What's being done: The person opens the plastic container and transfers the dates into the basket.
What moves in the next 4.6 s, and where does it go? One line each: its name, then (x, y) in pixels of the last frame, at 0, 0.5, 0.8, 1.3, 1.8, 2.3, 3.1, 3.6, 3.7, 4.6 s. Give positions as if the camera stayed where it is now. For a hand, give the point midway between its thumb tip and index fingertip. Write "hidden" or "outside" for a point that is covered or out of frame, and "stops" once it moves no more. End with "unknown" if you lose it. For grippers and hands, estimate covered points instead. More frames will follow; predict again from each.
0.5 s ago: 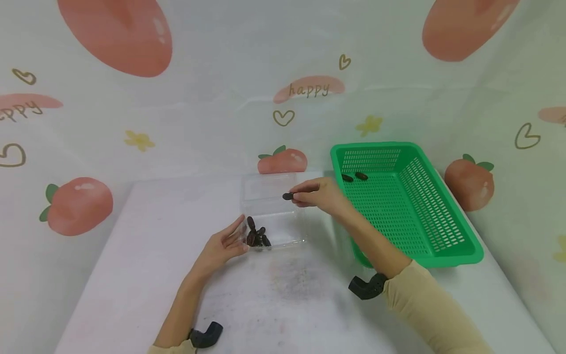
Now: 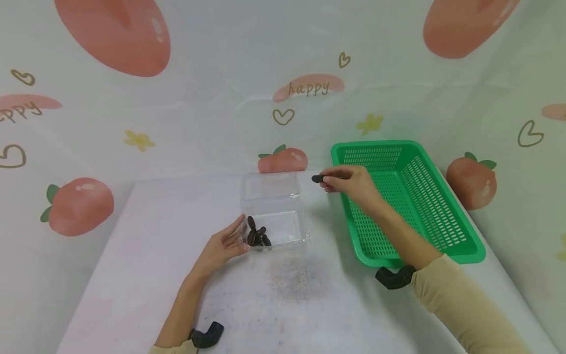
dark brown date: (317, 179) (335, 172) (344, 165) (356, 165) (356, 175) (350, 183) (349, 188) stops
right hand: (320, 178) (338, 169) (347, 164) (361, 165) (360, 174) (353, 183) (352, 184) (347, 163) (344, 162) (311, 174)

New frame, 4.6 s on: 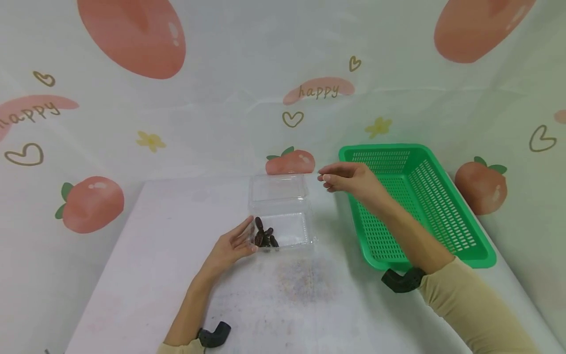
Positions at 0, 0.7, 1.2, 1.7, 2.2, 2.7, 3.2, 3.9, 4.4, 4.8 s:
dark brown date: (273, 241) (273, 241) (273, 241) (273, 241) (273, 241) (273, 241) (271, 239) (273, 232) (280, 216) (292, 206)
right hand: (320, 176) (300, 195) (284, 215) (275, 224) (270, 229) (268, 238) (267, 244) (270, 236) (275, 218) (288, 207)

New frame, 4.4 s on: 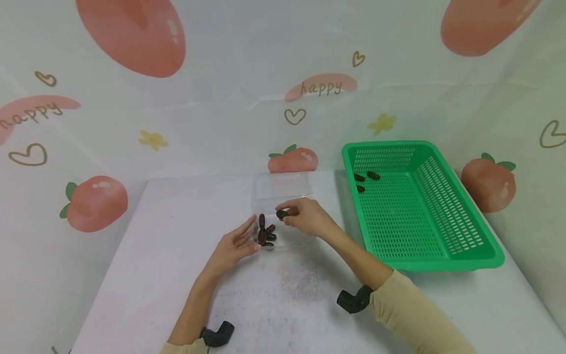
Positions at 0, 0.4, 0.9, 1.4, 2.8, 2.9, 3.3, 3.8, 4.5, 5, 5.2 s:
dark brown date: (282, 214) (294, 205) (327, 181) (355, 169) (387, 169) (387, 169) (387, 176) stops
right hand: (278, 217) (291, 205) (326, 182) (355, 168) (392, 167) (393, 169) (394, 173) (393, 173) (390, 161) (376, 156) (367, 158)

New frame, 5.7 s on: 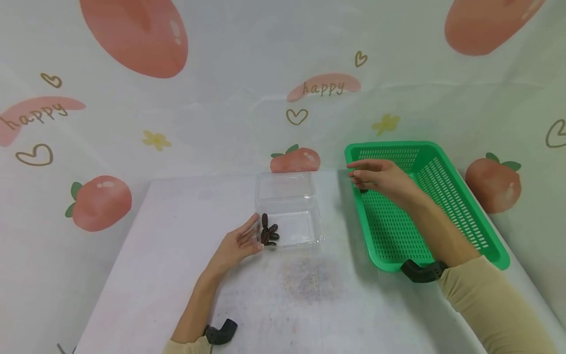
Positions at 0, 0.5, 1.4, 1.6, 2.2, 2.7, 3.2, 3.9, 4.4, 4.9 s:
dark brown date: (273, 228) (273, 228) (273, 228) (273, 228) (273, 228) (273, 228) (273, 228) (272, 229) (273, 224) (280, 213)
right hand: (350, 171) (326, 187) (292, 208) (285, 212) (276, 218) (272, 222) (274, 227) (271, 234) (272, 228) (277, 217)

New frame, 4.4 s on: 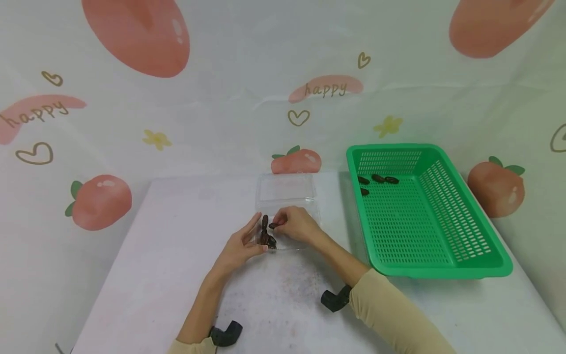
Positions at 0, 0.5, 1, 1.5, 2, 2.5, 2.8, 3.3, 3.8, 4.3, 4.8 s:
dark brown date: (273, 225) (280, 215) (296, 208) (327, 193) (354, 184) (369, 179) (374, 174) (377, 173) (380, 175) (382, 182) (380, 189)
right hand: (272, 229) (278, 219) (294, 209) (327, 194) (355, 185) (371, 178) (376, 174) (382, 172) (386, 173) (386, 180) (384, 188)

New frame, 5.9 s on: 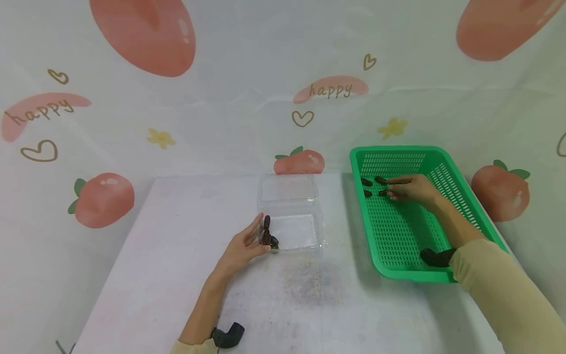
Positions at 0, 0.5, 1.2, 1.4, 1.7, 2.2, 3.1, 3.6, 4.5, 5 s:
right hand: (389, 185) (383, 178) (366, 176) (357, 178) (339, 180) (309, 187) (281, 208) (277, 221) (274, 236) (274, 241)

